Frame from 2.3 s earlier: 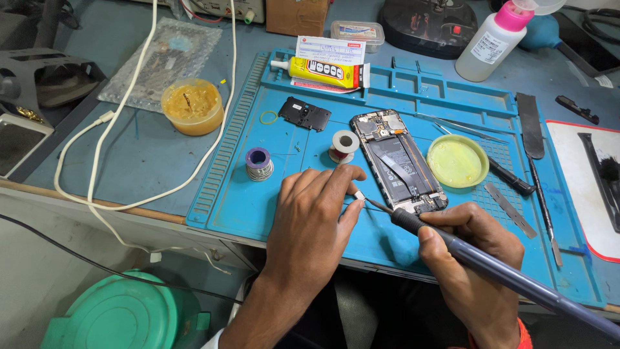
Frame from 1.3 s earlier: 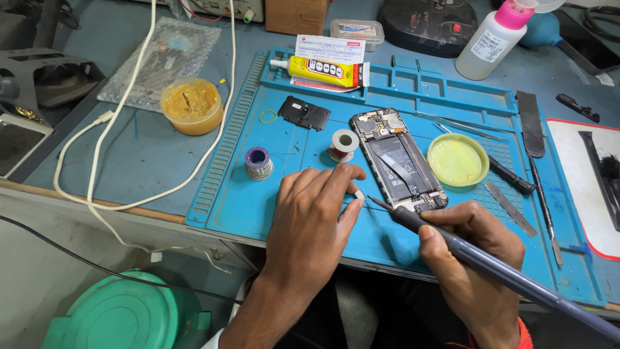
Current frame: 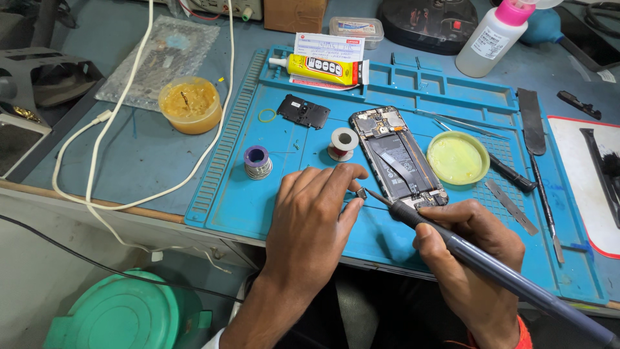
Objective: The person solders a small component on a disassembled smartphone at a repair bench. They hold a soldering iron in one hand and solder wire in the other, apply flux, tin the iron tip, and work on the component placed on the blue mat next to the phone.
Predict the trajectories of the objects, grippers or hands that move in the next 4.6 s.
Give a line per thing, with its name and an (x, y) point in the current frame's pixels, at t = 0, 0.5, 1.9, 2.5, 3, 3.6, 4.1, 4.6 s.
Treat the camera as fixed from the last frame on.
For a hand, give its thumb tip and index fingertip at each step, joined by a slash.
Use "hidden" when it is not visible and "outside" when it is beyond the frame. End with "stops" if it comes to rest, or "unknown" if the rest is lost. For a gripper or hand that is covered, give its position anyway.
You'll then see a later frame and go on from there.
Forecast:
dark blue soldering iron: (484, 264) (484, 264) (504, 261) (526, 272) (527, 259) (535, 253) (528, 247) (531, 247)
small silver connector component: (360, 194) (360, 194) (372, 195) (401, 200) stops
white spool of red copper wire: (342, 143) (342, 143) (342, 143) (342, 143) (342, 143) (342, 143) (342, 143) (386, 149)
left hand: (361, 203)/(360, 175) (364, 204)/(363, 177) (373, 204)/(374, 179) (385, 219)/(391, 195) (406, 211)/(413, 190) (402, 205)/(416, 182) (325, 172)/(322, 153) (387, 164)/(395, 133)
right hand: (421, 228)/(426, 214) (420, 227)/(425, 213) (444, 223)/(449, 213) (481, 238)/(487, 227) (489, 235)/(493, 226) (499, 220)/(505, 208) (496, 214)/(495, 188) (506, 211)/(502, 198)

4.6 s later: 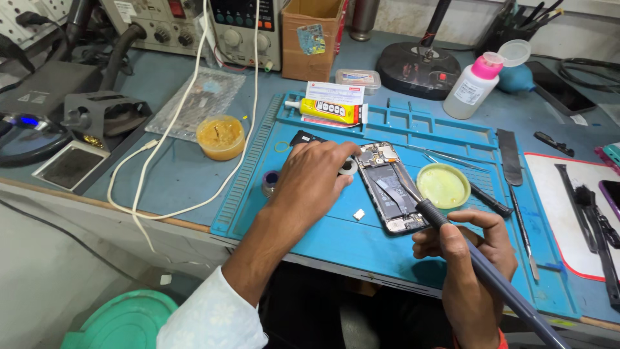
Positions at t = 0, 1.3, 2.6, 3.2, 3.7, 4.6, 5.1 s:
dark blue soldering iron: (475, 260) (169, 168) (190, 134) (178, 150) (197, 130) (92, 85) (75, 112)
white spool of red copper wire: (347, 167) (70, 195) (106, 182) (110, 180) (115, 178) (91, 170) outside
left hand: (348, 180)/(355, 153) outside (42, 183)/(36, 173) (43, 182)/(36, 172) (45, 180)/(38, 170) outside outside
right hand: (449, 224)/(451, 214) (57, 176)/(66, 153) (78, 137)/(96, 143) (70, 160)/(89, 155) (73, 127)/(99, 130) (12, 107)/(41, 86) (24, 126)/(16, 85)

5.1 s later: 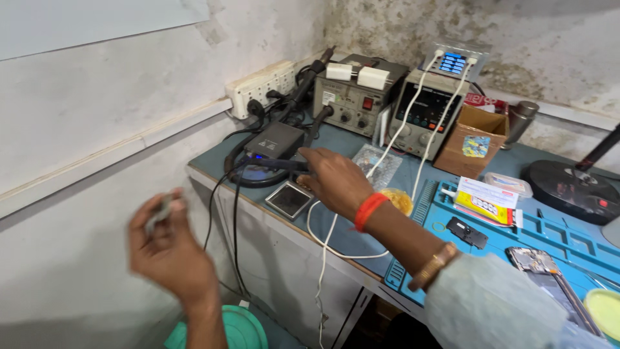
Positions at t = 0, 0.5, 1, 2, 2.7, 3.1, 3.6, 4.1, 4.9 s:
dark blue soldering iron: (284, 165) (257, 159) stops
white spool of red copper wire: (161, 213) (484, 299) (527, 332) (527, 330) (478, 293) (523, 297) (505, 317) (501, 315) (495, 319)
left hand: (176, 200)/(158, 195) (493, 310)/(487, 288) (537, 345)/(511, 304) (535, 339)/(515, 293) (470, 283)/(483, 277) (534, 306)/(538, 297) (544, 344)/(536, 325) (546, 341)/(540, 326) (536, 342)/(525, 334)
right hand: (300, 179)/(302, 153) (509, 303)/(505, 276) outside/(559, 328) (571, 348)/outside (588, 345)/outside (567, 346)/(552, 345) outside/(550, 339) (565, 344)/(534, 324) (567, 332)/(562, 347)

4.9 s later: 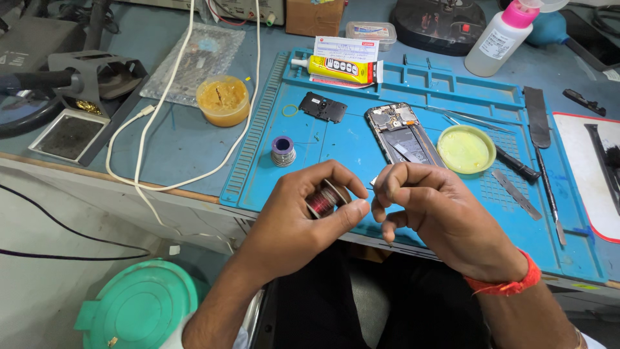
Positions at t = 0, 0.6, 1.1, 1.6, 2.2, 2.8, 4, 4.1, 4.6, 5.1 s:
white spool of red copper wire: (325, 200) (321, 205) (327, 203) (319, 205) hidden hidden (316, 213) (313, 212) hidden hidden
flat metal blade: (517, 194) (517, 194) (517, 194) (517, 194) (517, 194) (517, 194) (514, 193) (511, 191) (514, 192) (465, 198)
left hand: (364, 211)/(358, 205) (361, 200)/(342, 213) (375, 203)/(371, 200) (365, 198)/(369, 201) (349, 196)/(354, 202) (355, 211)/(358, 209) (348, 203)/(342, 201) (344, 204)/(338, 201) (335, 216)/(328, 216) (336, 216)/(328, 215)
right hand: (397, 188)/(395, 204) (385, 211)/(389, 205) (380, 205)/(381, 194) (390, 206)/(393, 200) (385, 220)/(383, 197) (375, 217)/(375, 209) (509, 192)/(520, 187) (512, 193)/(519, 189) (512, 194)/(527, 197) (502, 187)/(504, 177)

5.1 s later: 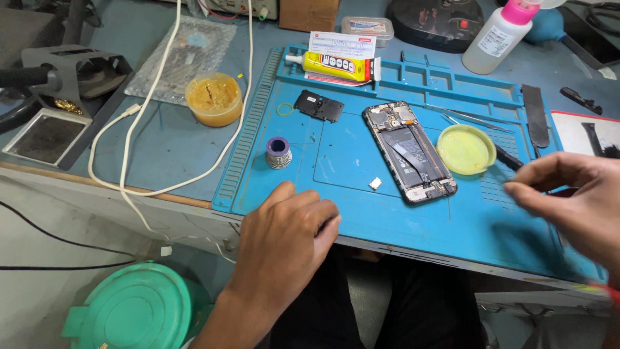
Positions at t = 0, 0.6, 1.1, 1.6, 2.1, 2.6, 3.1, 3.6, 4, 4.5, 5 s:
flat metal blade: (467, 200) (379, 216) (367, 208) (362, 218) (365, 216) (370, 210) (368, 210) (367, 216) (368, 215) (375, 217) (403, 217)
right hand: (504, 189)/(506, 178) (373, 218)/(368, 192) (364, 215)/(356, 196) (359, 223)/(354, 208) (363, 218)/(358, 204) (370, 215)/(364, 199) (367, 216)/(363, 200) (367, 220)/(362, 204) (365, 219)/(361, 204) (373, 221)/(369, 204) (393, 200)/(385, 177)

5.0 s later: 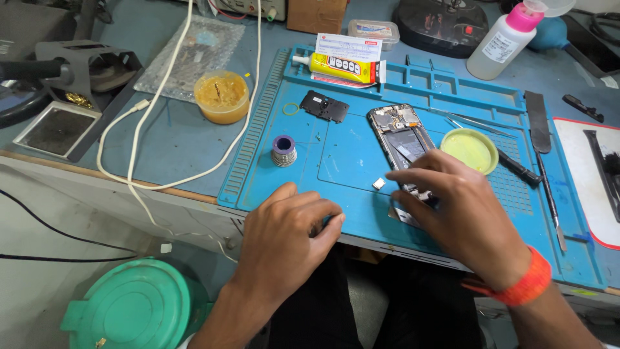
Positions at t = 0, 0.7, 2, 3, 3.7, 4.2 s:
small silver connector component: (379, 183) (369, 184) (342, 207) stops
white spool of red copper wire: hidden hidden (291, 222) (285, 220) (274, 213) (281, 208)
left hand: (339, 219)/(334, 218) (338, 218)/(332, 215) (320, 212)/(314, 208) (318, 210)/(314, 204) (308, 201)/(305, 191) (316, 199)/(313, 191)
right hand: (396, 200)/(388, 177) (372, 196)/(363, 177) (354, 212)/(345, 171) (341, 220)/(342, 185) (353, 221)/(355, 195) (358, 216)/(360, 190)

